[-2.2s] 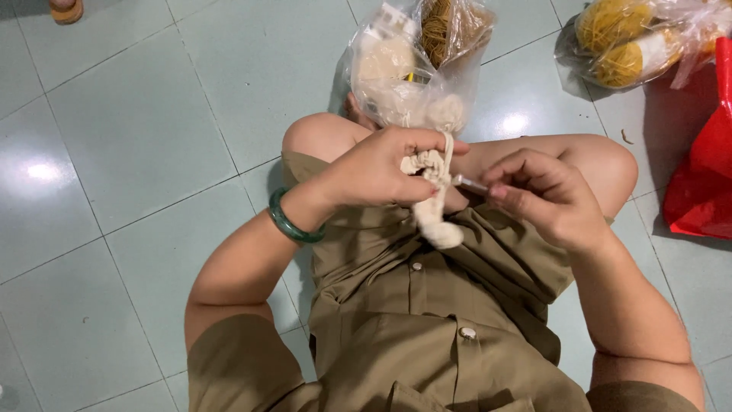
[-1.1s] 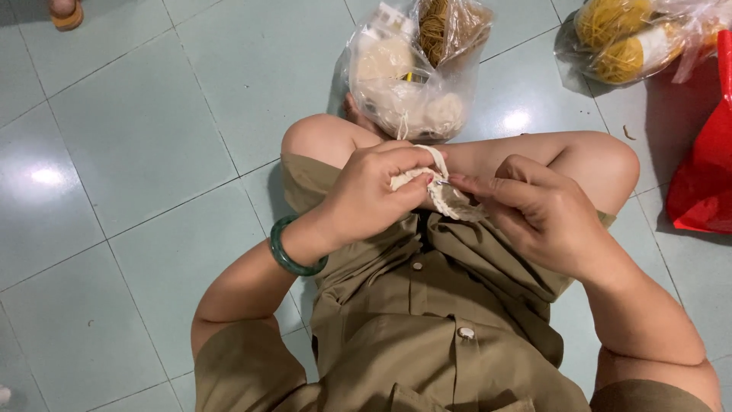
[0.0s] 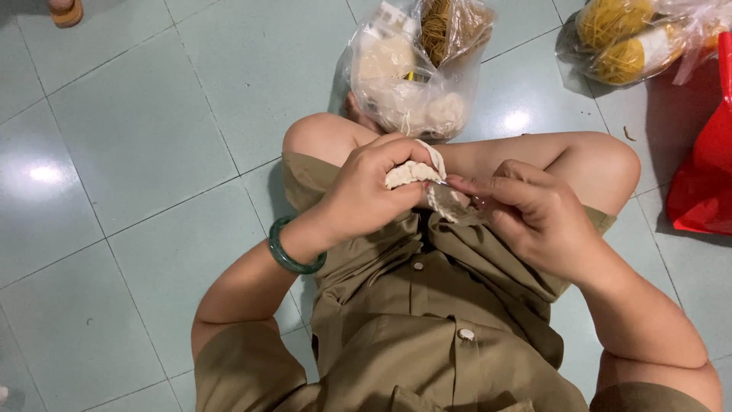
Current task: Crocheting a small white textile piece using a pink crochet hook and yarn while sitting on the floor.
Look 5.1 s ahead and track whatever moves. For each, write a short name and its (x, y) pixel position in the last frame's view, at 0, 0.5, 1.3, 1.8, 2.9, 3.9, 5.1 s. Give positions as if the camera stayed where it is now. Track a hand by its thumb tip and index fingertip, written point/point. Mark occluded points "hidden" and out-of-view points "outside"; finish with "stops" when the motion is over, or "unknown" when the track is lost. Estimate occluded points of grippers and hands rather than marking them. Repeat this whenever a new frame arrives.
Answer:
white crocheted piece with yarn: (430, 183) (423, 185) (421, 176) (429, 178) (465, 153) (467, 145) (447, 184)
pink crochet hook: (464, 193) (455, 187) (451, 185) (452, 183) (473, 167) (462, 158) (476, 191)
left hand: (420, 187)/(432, 170) (415, 201)/(420, 185) (413, 193)/(412, 177) (423, 203)/(418, 189) (414, 201)/(430, 171) (449, 145)/(451, 133) (426, 183)/(441, 159)
right hand: (490, 211)/(457, 183) (483, 207)/(453, 182) (481, 207)/(455, 185) (483, 205)/(457, 181) (487, 174)/(481, 168) (491, 173)/(463, 157) (488, 197)/(475, 185)

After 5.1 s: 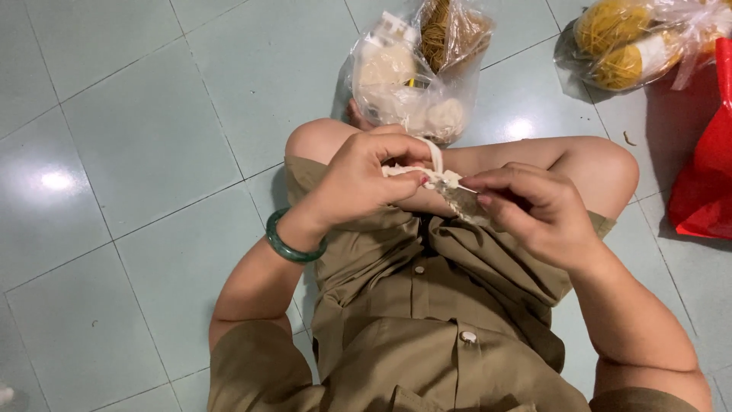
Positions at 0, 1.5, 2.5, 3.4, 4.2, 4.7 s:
white crocheted piece with yarn: (445, 185) (448, 199) (453, 208) (438, 193) (450, 177) (463, 165)
pink crochet hook: (474, 192) (473, 178) (465, 192) (448, 184) hidden hidden
left hand: (424, 184)/(439, 161) (437, 193)/(442, 166) (442, 198)/(456, 169) (422, 189)/(438, 155) (432, 195)/(447, 168) (433, 176)/(462, 152)
right hand: (486, 197)/(472, 186) (477, 183)/(472, 174) (481, 198)/(465, 182) (486, 210)/(450, 180) (474, 202)/(458, 186) (474, 187)/(455, 186)

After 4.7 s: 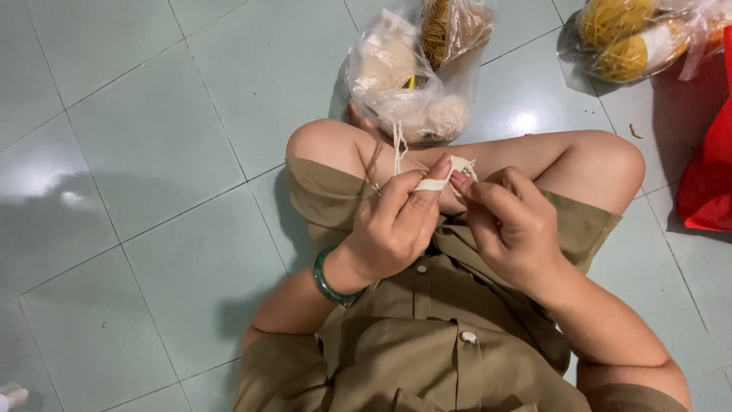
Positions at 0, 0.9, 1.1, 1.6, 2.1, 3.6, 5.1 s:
white crocheted piece with yarn: (460, 167) (439, 198) (452, 200) (449, 209) (447, 201) (465, 186) (441, 190)
pink crochet hook: hidden (465, 194) (464, 190) (450, 192) (465, 174) (483, 175) (444, 173)
left hand: (430, 180)/(457, 155) (423, 195)/(432, 177) (435, 198)/(447, 178) (444, 204)/(463, 167) (440, 189)/(443, 149) (437, 211)/(443, 191) (412, 174)/(431, 154)
right hand: (472, 189)/(453, 188) (491, 198)/(465, 189) (485, 197)/(464, 184) (472, 203)/(453, 183) (467, 184)/(471, 167) (491, 178)/(476, 148) (499, 193)/(447, 163)

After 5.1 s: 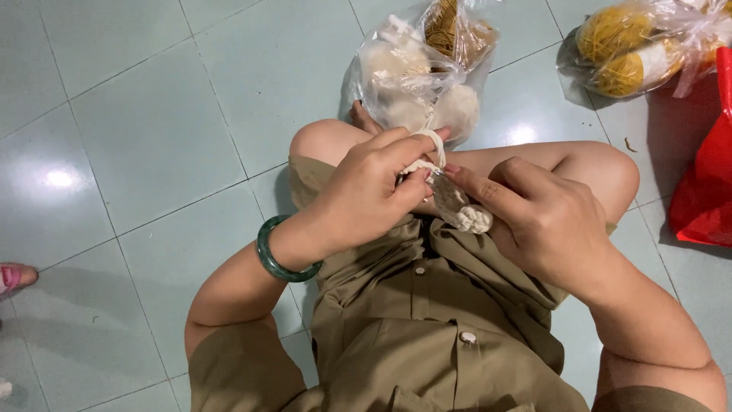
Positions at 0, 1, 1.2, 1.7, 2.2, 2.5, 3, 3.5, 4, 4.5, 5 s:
white crocheted piece with yarn: (447, 195) (435, 185) (435, 186) (437, 199) (444, 190) (457, 143) (456, 160) (466, 140) (463, 134) (474, 138) (449, 151)
pink crochet hook: (451, 177) (448, 181) (448, 182) hidden hidden hidden hidden hidden hidden (470, 148) (456, 160)
left hand: (420, 177)/(440, 158) (414, 186)/(435, 165) (414, 187)/(436, 167) (411, 199)/(442, 177) (416, 184)/(451, 169) (460, 190)/(455, 196) (465, 201)/(456, 211) (444, 166)/(445, 152) (432, 151)/(444, 134) (461, 169)/(443, 110) (433, 169)/(437, 110)
right hand: (504, 200)/(454, 168) (489, 205)/(452, 175) (489, 207)/(451, 173) (489, 217)/(445, 186) (487, 204)/(469, 192) (468, 184)/(457, 169) (463, 199)/(463, 179) (467, 175)/(461, 163) (460, 171)/(448, 151) (471, 159)/(477, 147) (478, 168)/(445, 149)

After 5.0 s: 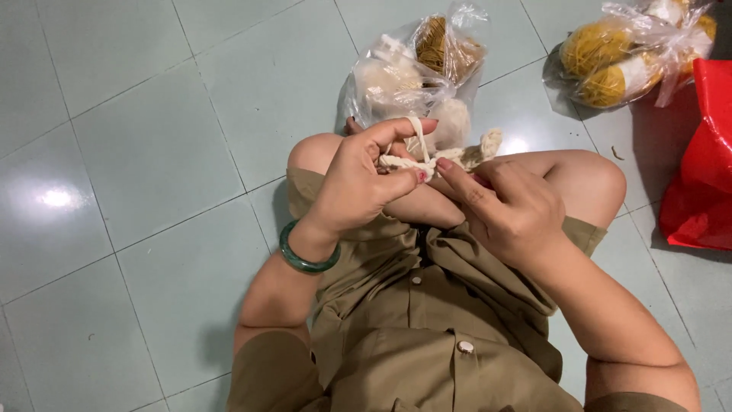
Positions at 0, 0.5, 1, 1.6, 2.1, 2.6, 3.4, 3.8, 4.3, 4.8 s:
white crocheted piece with yarn: (441, 160) (440, 178) (442, 182) (446, 168) (436, 192) (423, 201) (422, 201) (428, 209) (453, 207) (455, 211)
pink crochet hook: (448, 168) (463, 184) (461, 182) (466, 171) (469, 174) (470, 192) (470, 181) (476, 194) (474, 189) (469, 195)
left hand: (426, 177)/(428, 121) (430, 181)/(441, 155) (442, 187)/(463, 152) (441, 177)/(439, 108) (440, 178)/(447, 135) (424, 186)/(453, 161) (419, 182)/(455, 131) (421, 192)/(457, 149) (446, 207)/(463, 162) (435, 198)/(448, 181)
right hand: (470, 176)/(437, 159) (473, 190)/(452, 168) (473, 192)/(455, 169) (466, 176)/(474, 160) (472, 170)/(471, 168) (483, 200)/(478, 196) (483, 182)/(480, 181) (493, 202)/(483, 193) (477, 197)/(466, 177) (482, 206)/(469, 188)

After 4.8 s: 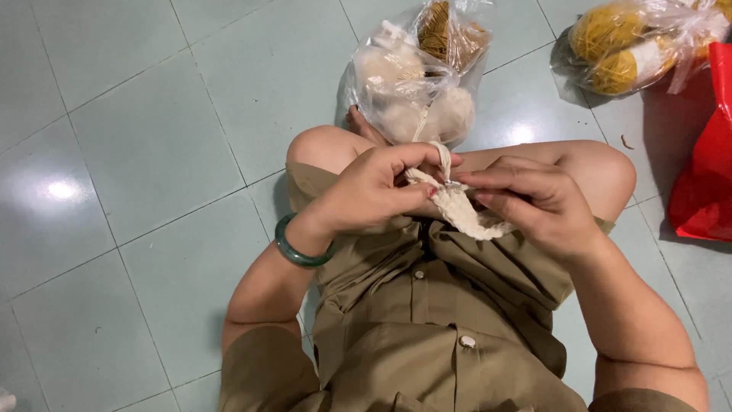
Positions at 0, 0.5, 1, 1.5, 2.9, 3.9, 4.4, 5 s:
white crocheted piece with yarn: (455, 206) (436, 188) (451, 183) (452, 188) (464, 156) (431, 184) (435, 186) (456, 171)
pink crochet hook: (470, 190) (452, 185) (452, 184) hidden hidden (449, 184) (461, 186) (481, 203)
left hand: (435, 194)/(449, 176) (432, 183)/(444, 153) (425, 188)/(443, 156) (425, 201)/(462, 163) (447, 170)/(455, 145) (418, 175)/(425, 123) (437, 187)/(441, 145) (452, 182)/(465, 168)
right hand: (484, 201)/(470, 182) (485, 190)/(461, 184) (486, 206)/(456, 173) (490, 211)/(462, 181) (458, 186)/(456, 174) (468, 188)/(449, 174) (467, 192)/(458, 168) (487, 174)/(482, 151)

